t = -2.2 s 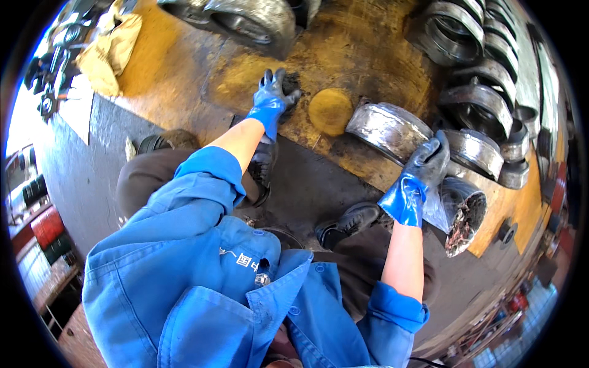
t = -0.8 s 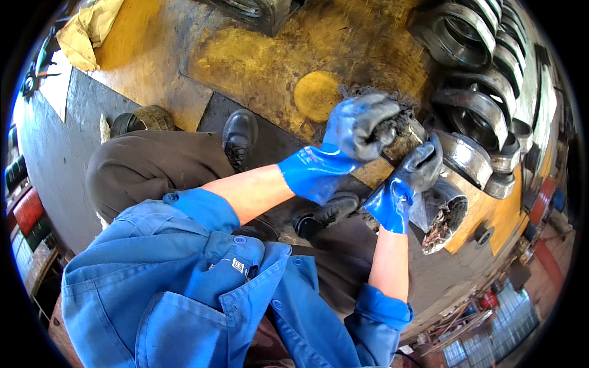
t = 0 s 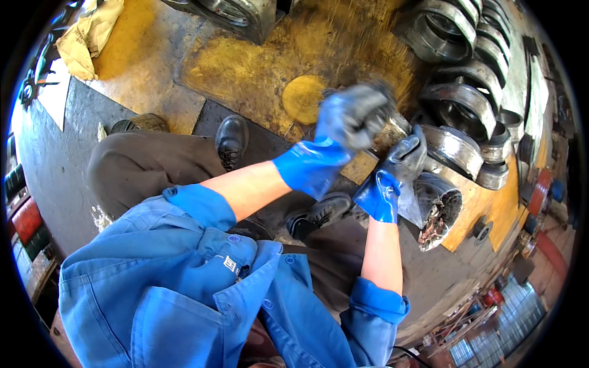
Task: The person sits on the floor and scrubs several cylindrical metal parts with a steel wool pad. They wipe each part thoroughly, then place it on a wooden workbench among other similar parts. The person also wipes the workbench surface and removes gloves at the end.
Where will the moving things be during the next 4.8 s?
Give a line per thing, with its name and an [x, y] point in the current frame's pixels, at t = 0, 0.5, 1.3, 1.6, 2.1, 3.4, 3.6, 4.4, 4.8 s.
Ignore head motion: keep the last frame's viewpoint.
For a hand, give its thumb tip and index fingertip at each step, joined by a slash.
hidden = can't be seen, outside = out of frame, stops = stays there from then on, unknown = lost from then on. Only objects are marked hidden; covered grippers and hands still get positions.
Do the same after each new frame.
cylindrical steel bearing housing: [390, 134] [404, 165] [404, 165] [404, 165] [404, 165] [396, 168] [387, 151] [382, 116] [377, 120]
dark steel wool pad: [379, 99] [396, 125] [418, 152] [389, 113] [434, 173] [433, 139] [417, 126] [398, 113] [397, 147]
left hand: [374, 119]/[386, 100] [385, 137]/[398, 113] [400, 151]/[418, 145] [376, 120]/[387, 104] [426, 157]/[434, 159] [347, 152]/[331, 137] [346, 142]/[332, 128] [354, 97]/[348, 76] [356, 57]/[357, 47]
right hand: [409, 137]/[418, 130] [478, 219]/[475, 186] [512, 223]/[508, 190] [504, 244]/[504, 212] [509, 220]/[509, 195] [422, 122]/[436, 120] [404, 117]/[418, 113] [389, 113]/[408, 115] [400, 138]/[392, 134]

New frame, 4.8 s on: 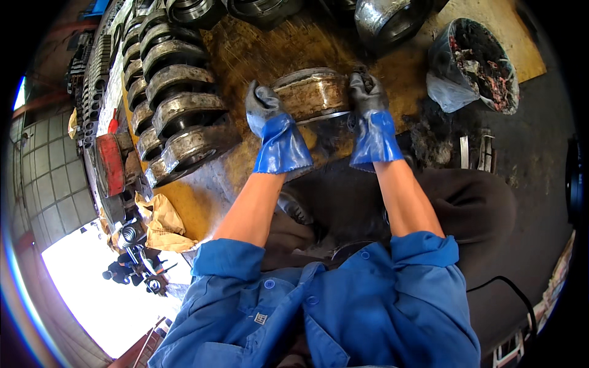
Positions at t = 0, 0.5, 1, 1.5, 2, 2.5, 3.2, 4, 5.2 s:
cylindrical steel bearing housing: [311, 96] [299, 99] [302, 95] [316, 97] [295, 98] [316, 94] [318, 94] [291, 112] [294, 105]
dark steel wool pad: [357, 81] [315, 80] [325, 80] [359, 81] [301, 95] [359, 75] [362, 116] [359, 101] [272, 62]
left hand: [256, 91]/[253, 83] [262, 85]/[261, 77] [261, 86]/[259, 81] [262, 90]/[256, 81] [259, 92]/[254, 83] [258, 87]/[259, 82] [266, 89]/[257, 82] [248, 82]/[242, 71] [251, 81]/[247, 72]
right hand: [350, 73]/[351, 76] [312, 80]/[317, 66] [319, 76]/[323, 66] [356, 71]/[363, 73] [310, 92]/[309, 78] [354, 72]/[356, 71] [333, 61]/[335, 67] [352, 111]/[363, 97] [289, 72]/[288, 70]

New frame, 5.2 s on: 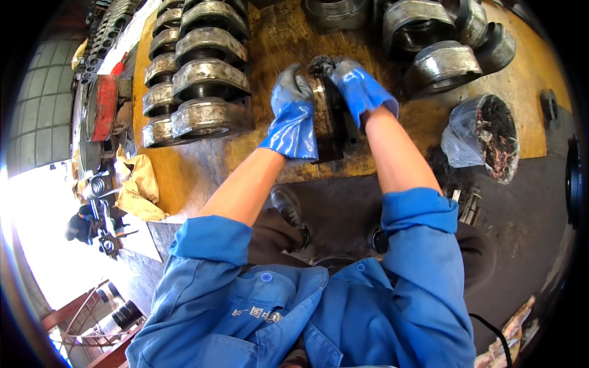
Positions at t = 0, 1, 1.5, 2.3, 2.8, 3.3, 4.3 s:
cylindrical steel bearing housing: [327, 115] [323, 116] [319, 132] [321, 120] [318, 123] [328, 123] [332, 120]
dark steel wool pad: [321, 67] [319, 73] [317, 94] [344, 147] [364, 94] [349, 140] [357, 93]
right hand: [332, 82]/[331, 80] [319, 78]/[327, 80] [326, 110]/[332, 101] [342, 163]/[345, 151] [369, 94]/[362, 92] [349, 137]/[341, 130] [354, 98]/[356, 96]

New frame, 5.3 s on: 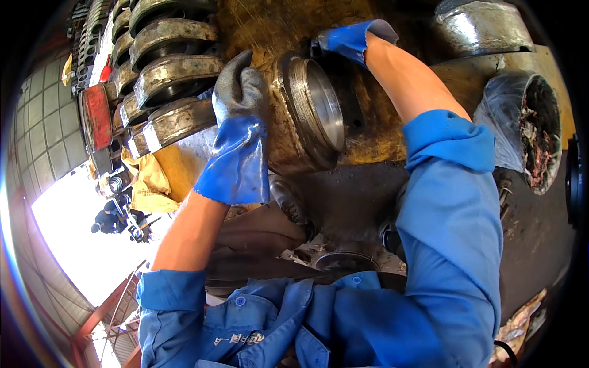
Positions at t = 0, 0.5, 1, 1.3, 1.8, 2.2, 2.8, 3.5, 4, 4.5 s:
cylindrical steel bearing housing: [304, 112] [305, 112] [305, 109] [309, 100] [309, 96] [317, 111] [321, 104] [317, 103] [313, 109] [309, 103]
dark steel wool pad: [315, 48] [339, 44] [348, 110] [356, 127] [329, 104] [291, 51] [302, 71] [301, 38] [355, 93] [353, 121]
left hand: [249, 71]/[248, 54] [249, 66]/[248, 50] [247, 59]/[245, 44] [250, 53]/[248, 41] [247, 46]/[248, 55] [250, 57]/[250, 48] [259, 56]/[254, 44] [256, 58]/[257, 49] [245, 59]/[244, 47] [244, 52]/[248, 49]
right hand: [320, 45]/[309, 40] [352, 42]/[347, 32] [355, 108]/[350, 104] [360, 126]/[356, 122] [332, 137]/[344, 112] [295, 49]/[299, 29] [303, 81]/[296, 67] [300, 39]/[308, 47] [363, 94]/[366, 98] [364, 113]/[359, 117]

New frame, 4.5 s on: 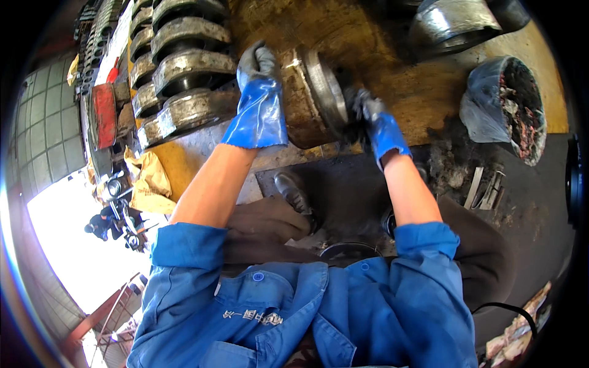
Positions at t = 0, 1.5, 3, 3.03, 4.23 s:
dark steel wool pad: [352, 110] [361, 89] [312, 86] [312, 83] [316, 154]
left hand: [262, 47]/[266, 45] [326, 144]/[356, 143] [294, 86]/[288, 65] [294, 81]/[288, 61] [303, 149]/[302, 142]
right hand: [362, 102]/[357, 108] [385, 73]/[369, 40] [551, 168]/[527, 105] [557, 167]/[532, 109] [440, 277]/[424, 245]

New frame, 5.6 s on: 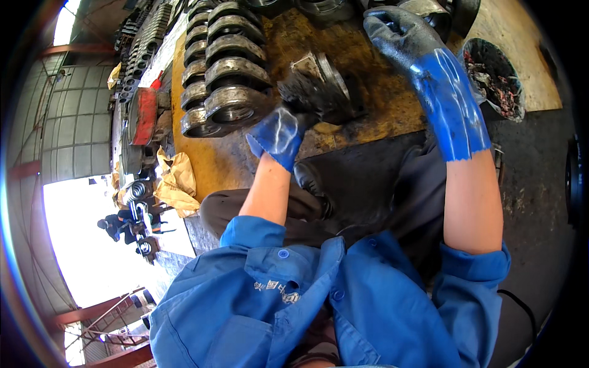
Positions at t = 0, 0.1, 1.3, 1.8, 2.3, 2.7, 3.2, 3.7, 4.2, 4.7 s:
dark steel wool pad: [306, 92] [280, 77] [310, 50] [342, 86] [341, 99] [344, 128] [279, 114] [264, 142] stops
left hand: [311, 95]/[299, 73] [291, 94]/[278, 73] [303, 52]/[302, 50] [333, 90]/[333, 81] [345, 118]/[345, 111] [347, 137]/[346, 137] [273, 117]/[272, 116] [211, 114]/[204, 117] [207, 126]/[212, 130] [200, 148]/[207, 151]
right hand: [377, 22]/[374, 18] [379, 30]/[367, 24] [395, 31]/[395, 19] [402, 40]/[400, 31] [402, 51]/[400, 39] [401, 57]/[399, 46] [385, 56]/[381, 41] [406, 23]/[401, 9] [486, 111]/[486, 103] [431, 156]/[451, 145]

